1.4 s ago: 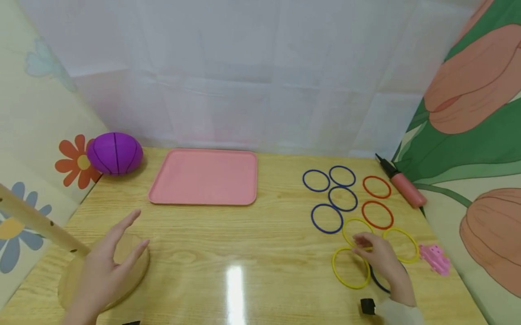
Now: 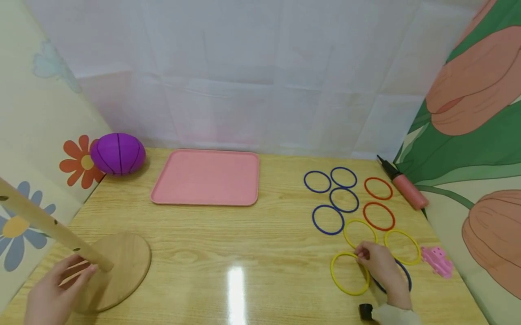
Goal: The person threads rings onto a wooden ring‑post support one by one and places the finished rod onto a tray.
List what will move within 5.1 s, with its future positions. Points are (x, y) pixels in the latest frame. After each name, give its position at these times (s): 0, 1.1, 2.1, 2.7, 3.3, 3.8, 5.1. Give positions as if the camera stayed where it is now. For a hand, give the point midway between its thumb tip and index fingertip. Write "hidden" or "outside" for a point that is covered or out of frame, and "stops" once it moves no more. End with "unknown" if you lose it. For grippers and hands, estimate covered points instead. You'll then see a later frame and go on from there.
wooden ring post with round base: (78, 247) (90, 242) (132, 229) (160, 221) (191, 216) (210, 214) (253, 213)
yellow plastic ring: (350, 274) (348, 265) (343, 249) (342, 244) (341, 242) (338, 236) (328, 220)
left hand: (80, 255) (92, 252) (130, 238) (155, 232) (181, 228) (199, 225) (238, 224)
right hand: (337, 255) (338, 250) (341, 240) (340, 238) (339, 235) (337, 231) (327, 216)

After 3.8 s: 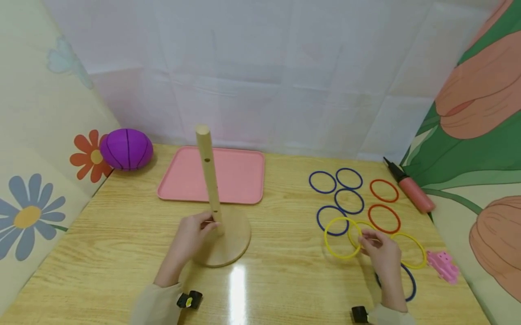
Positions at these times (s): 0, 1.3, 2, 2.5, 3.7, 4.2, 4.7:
wooden ring post with round base: (216, 211) (258, 212) (273, 213) stops
yellow plastic ring: (343, 237) (333, 221) (339, 182) (327, 164) (295, 152) (289, 169) (282, 194)
left hand: (204, 222) (243, 222) (255, 224) (258, 225) (233, 226) stops
right hand: (342, 232) (332, 216) (337, 180) (329, 163) (300, 155) (293, 171) (284, 192)

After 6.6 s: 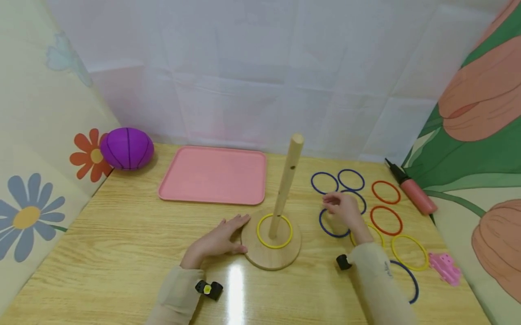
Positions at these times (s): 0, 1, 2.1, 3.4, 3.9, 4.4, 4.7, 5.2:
blue plastic ring: (335, 222) (330, 224) (319, 201) (305, 153) (298, 162) (292, 178) (289, 186) (284, 200)
right hand: (305, 201) (313, 208) (314, 192) (309, 157) (304, 165) (298, 179) (295, 187) (288, 198)

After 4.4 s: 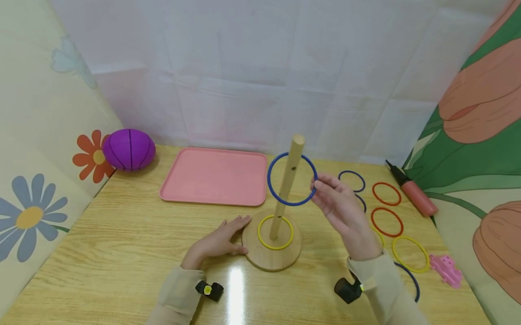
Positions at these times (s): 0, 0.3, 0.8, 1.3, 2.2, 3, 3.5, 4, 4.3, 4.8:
blue plastic ring: (292, 179) (289, 187) (284, 201) (282, 213) (277, 232) stops
right hand: (299, 179) (295, 187) (289, 199) (283, 208) (272, 220) (272, 219) (272, 220) (287, 211) (310, 207) (335, 214)

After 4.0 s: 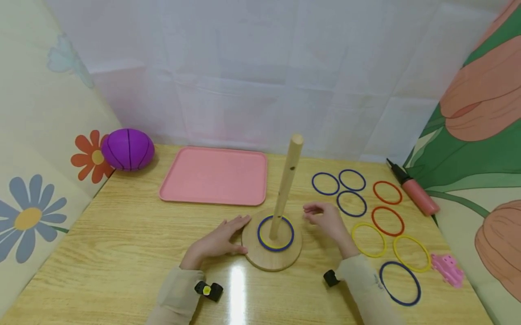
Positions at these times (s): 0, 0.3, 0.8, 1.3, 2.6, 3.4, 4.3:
yellow plastic ring: (369, 240) (369, 240) (369, 240) (368, 240) (343, 225) (327, 190) (302, 156)
right hand: (287, 211) (310, 206) (336, 214) (341, 224) (334, 211) (320, 180) (305, 155)

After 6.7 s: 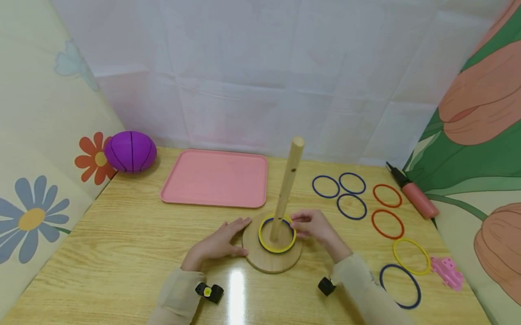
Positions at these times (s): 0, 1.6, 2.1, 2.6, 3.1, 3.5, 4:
blue plastic ring: (352, 207) (352, 207) (352, 207) (348, 209) (342, 208) (336, 197) (326, 179)
right hand: (274, 221) (329, 191) (340, 195) (339, 201) (334, 198) (330, 189) (321, 170)

